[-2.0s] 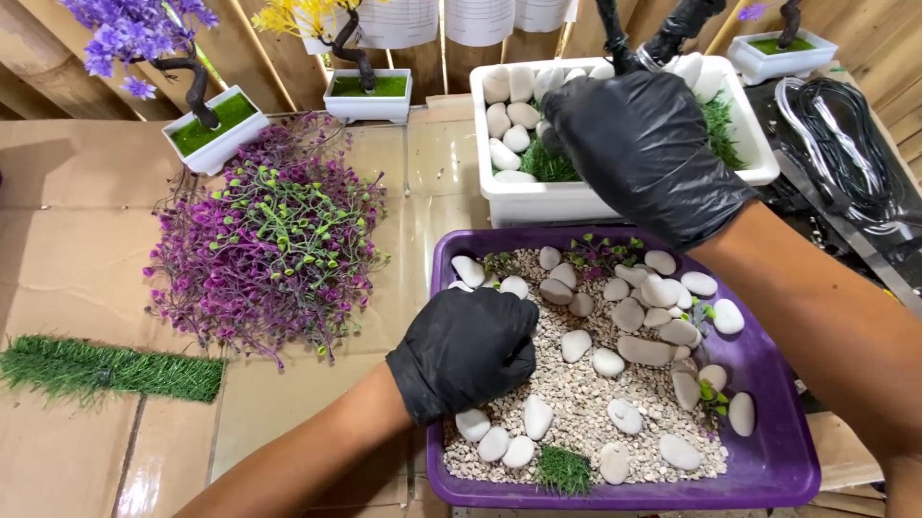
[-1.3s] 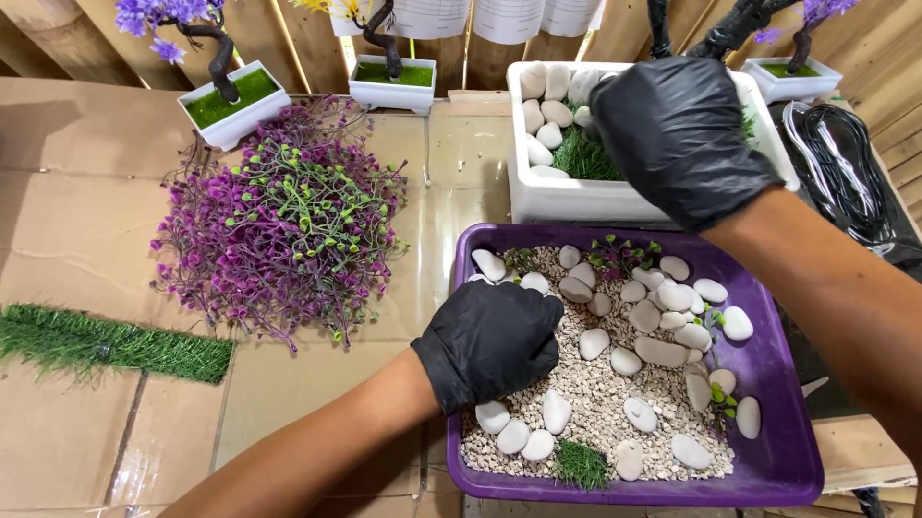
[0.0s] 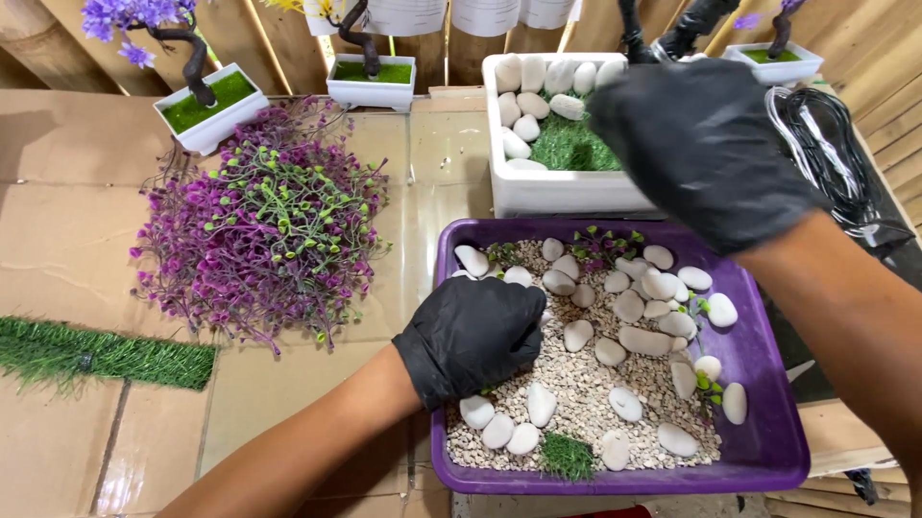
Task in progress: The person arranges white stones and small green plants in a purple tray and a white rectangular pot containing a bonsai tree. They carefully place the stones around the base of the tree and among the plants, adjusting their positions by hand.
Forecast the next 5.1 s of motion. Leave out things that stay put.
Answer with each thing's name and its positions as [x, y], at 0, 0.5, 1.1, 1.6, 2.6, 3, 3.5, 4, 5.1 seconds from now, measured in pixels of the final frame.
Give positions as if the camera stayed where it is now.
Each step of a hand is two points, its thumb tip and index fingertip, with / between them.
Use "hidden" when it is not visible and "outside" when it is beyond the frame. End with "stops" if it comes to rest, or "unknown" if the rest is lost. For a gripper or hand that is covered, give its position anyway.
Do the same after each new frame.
small white oval stone: [568, 107] hidden hidden hidden [599, 272] [623, 270] [619, 289] [627, 267] [612, 311]
long white stone: hidden hidden hidden hidden [559, 274] [574, 284] [585, 319] [590, 294] [589, 336]
round white stone: hidden hidden hidden hidden hidden [515, 256] [528, 255] [538, 281] [550, 273]
left hand: [526, 328]/[516, 328] [527, 329]/[516, 330] [543, 344]/[534, 311] [524, 331]/[516, 332] [540, 275]/[535, 278] [524, 260]/[537, 237] [539, 266]/[544, 233] [554, 280]/[562, 265] [555, 278]/[570, 248]
right hand: [599, 99]/[616, 137] [575, 95]/[584, 113] [444, 165]/[444, 187] [447, 151]/[430, 175] [566, 280]/[559, 273] [600, 281]/[578, 249] [598, 297]/[589, 298] [592, 288]/[575, 280] [580, 336]/[604, 329]

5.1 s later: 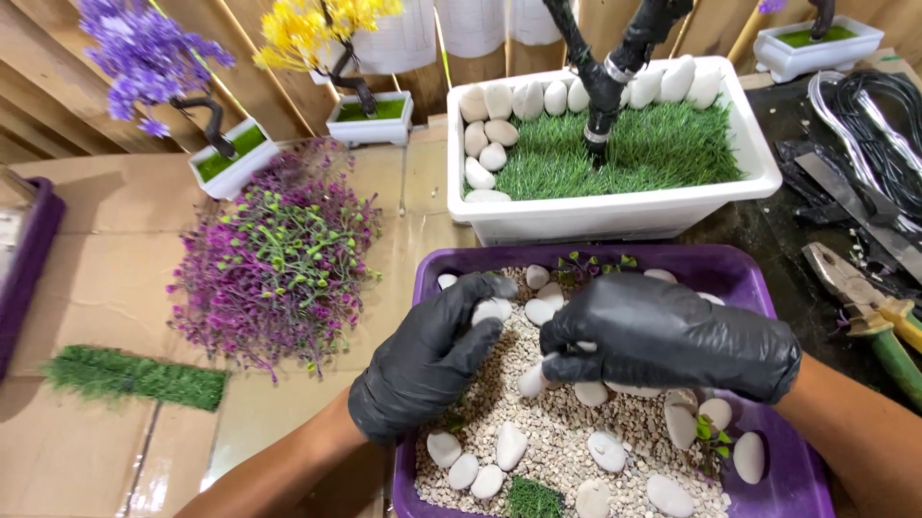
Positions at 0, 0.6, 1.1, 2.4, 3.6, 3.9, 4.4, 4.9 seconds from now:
small white oval stone: [585, 347] hidden hidden [576, 330] [577, 313] stops
long white stone: [536, 378] [579, 409] [579, 409] [579, 409] [527, 132] [553, 127] [551, 127] [562, 118]
round white stone: [491, 312] [511, 139] hidden [502, 383] hidden hidden hidden hidden
left hand: [495, 318]/[514, 285] [520, 145]/[509, 149] [542, 130]/[523, 116] [510, 377]/[501, 382] [521, 152]/[493, 139] [543, 144]/[526, 131] [536, 137]/[534, 112] [544, 128]/[525, 110]
right hand: [539, 376]/[575, 367] [623, 344]/[575, 353] [565, 349]/[568, 353] [559, 364]/[578, 367] [548, 323]/[548, 321] [541, 317]/[545, 307] [542, 320]/[547, 303] [538, 323]/[546, 297]

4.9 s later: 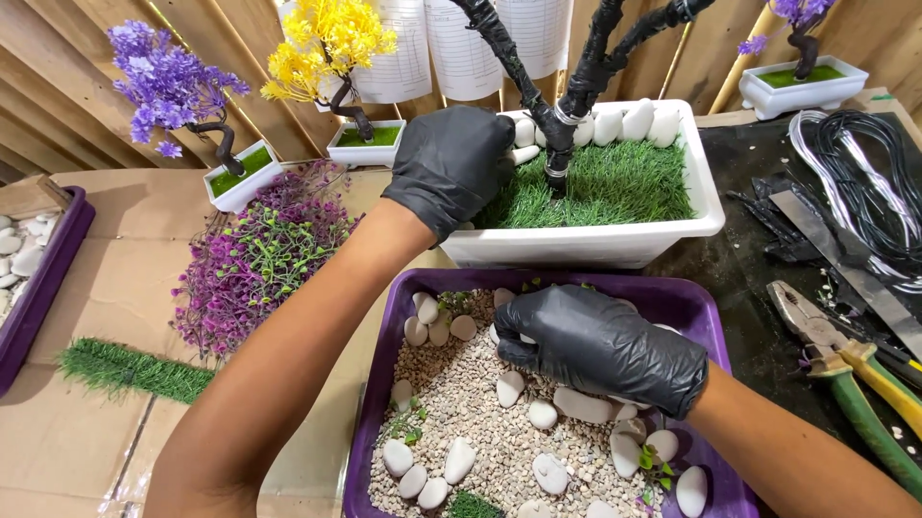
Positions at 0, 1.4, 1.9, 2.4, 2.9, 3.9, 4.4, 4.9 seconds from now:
left hand: [512, 161]/[496, 144] [511, 157]/[507, 147] [506, 160]/[498, 152] [543, 156]/[512, 145] [534, 156]/[517, 143] [495, 147]/[483, 149] [496, 147]/[475, 148] [511, 173]/[496, 154]
right hand: [491, 343]/[503, 319] [494, 356]/[513, 338] [496, 361]/[511, 337] [490, 353]/[516, 333] [488, 357]/[513, 331] [491, 356]/[512, 332] [498, 358]/[507, 323] [498, 371]/[500, 328]

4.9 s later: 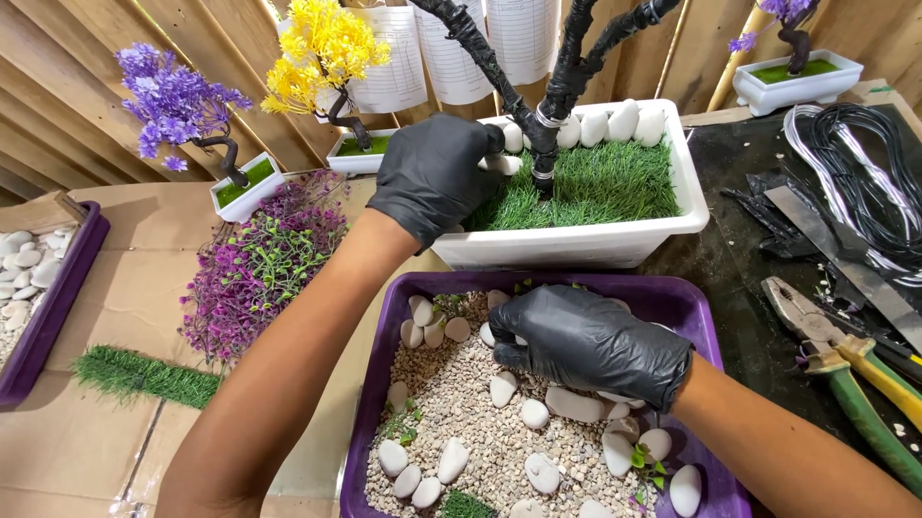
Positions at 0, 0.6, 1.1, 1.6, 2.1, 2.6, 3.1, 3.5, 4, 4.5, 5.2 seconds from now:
small white oval stone: [520, 340] [520, 340] [521, 340] [520, 340] [519, 329] [516, 308] [515, 324] [513, 330] [535, 292] [604, 201] [637, 172]
round white stone: hidden hidden hidden hidden [423, 219] [458, 191] [486, 168] [487, 181] [486, 181] [489, 181] [478, 182]
left hand: [503, 175]/[489, 157] [500, 145]/[483, 144] [509, 158]/[500, 154] [498, 149]/[490, 139] [443, 236]/[443, 210] [452, 183]/[455, 166] [497, 164]/[485, 154] [487, 181]/[479, 164] [467, 152]/[463, 149] [488, 186]/[482, 171] [415, 171]/[445, 162]
right hand: [494, 370]/[496, 328] [490, 361]/[495, 321] [488, 353]/[495, 312] [490, 362]/[500, 322] [498, 354]/[497, 346] [483, 330]/[486, 321] [491, 339]/[485, 327] [490, 344]/[475, 328] [503, 308]/[503, 307] [565, 182]/[582, 177] [586, 161]/[606, 184]

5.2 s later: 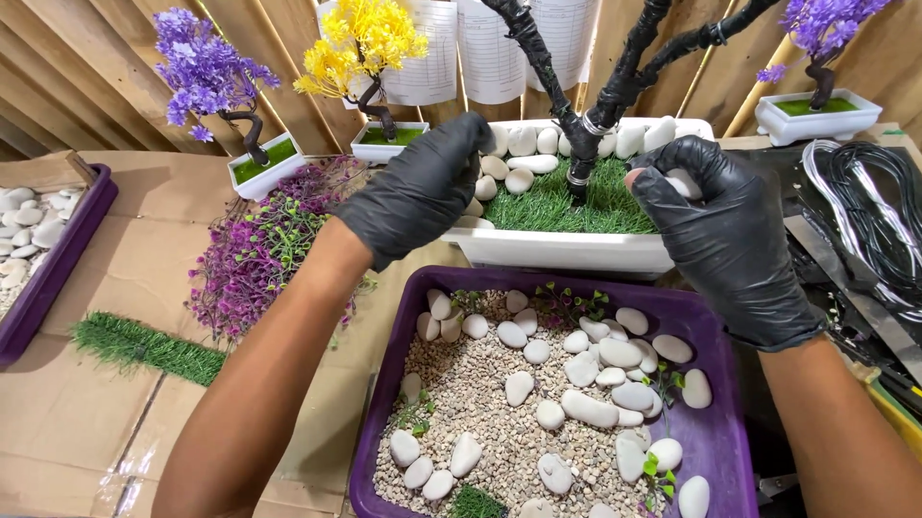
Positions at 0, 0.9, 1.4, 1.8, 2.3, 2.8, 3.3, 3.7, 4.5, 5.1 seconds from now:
round white stone: [519, 180] [539, 180] [539, 181] [579, 194] stops
cream oval stone: hidden hidden hidden [493, 144] [509, 156] [523, 167] [536, 176] stops
left hand: [457, 164]/[489, 158] [538, 182]/[515, 166] [534, 178]/[523, 163] [502, 149]/[525, 130] [476, 153]/[515, 148] [507, 174]/[541, 158] [517, 182]/[531, 190] [535, 177]/[543, 146] [506, 155]/[530, 154] [539, 177]/[522, 173]

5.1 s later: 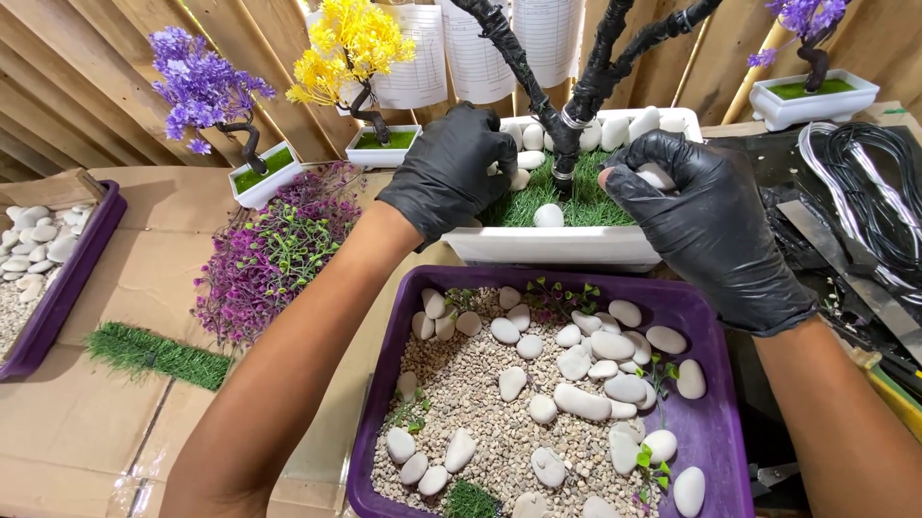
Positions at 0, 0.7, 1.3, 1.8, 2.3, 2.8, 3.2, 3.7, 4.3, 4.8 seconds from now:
small white oval stone: [655, 176] [656, 175] [657, 172] [660, 175] [658, 175] [658, 175] [679, 163] [600, 258] [525, 347] [481, 369]
round white stone: [549, 217] [554, 216] [511, 205] [495, 190] [501, 194] [499, 192] [486, 229] [471, 273] [454, 324] [439, 327]
left hand: [526, 174]/[509, 171] [558, 214]/[549, 215] [509, 184]/[515, 192] [485, 188]/[487, 179] [498, 193]/[495, 183] [496, 183]/[480, 198] [486, 185]/[489, 192] [499, 290]/[501, 315] [442, 329]/[463, 306] [444, 342]/[459, 328]
right hand: [604, 171]/[621, 185] [602, 173]/[614, 176] [605, 168]/[624, 183] [609, 171]/[619, 180] [608, 172]/[618, 182] [607, 173]/[619, 181] [621, 155]/[639, 160] [545, 282]/[531, 285] [509, 368]/[513, 365] [443, 378]/[438, 380]

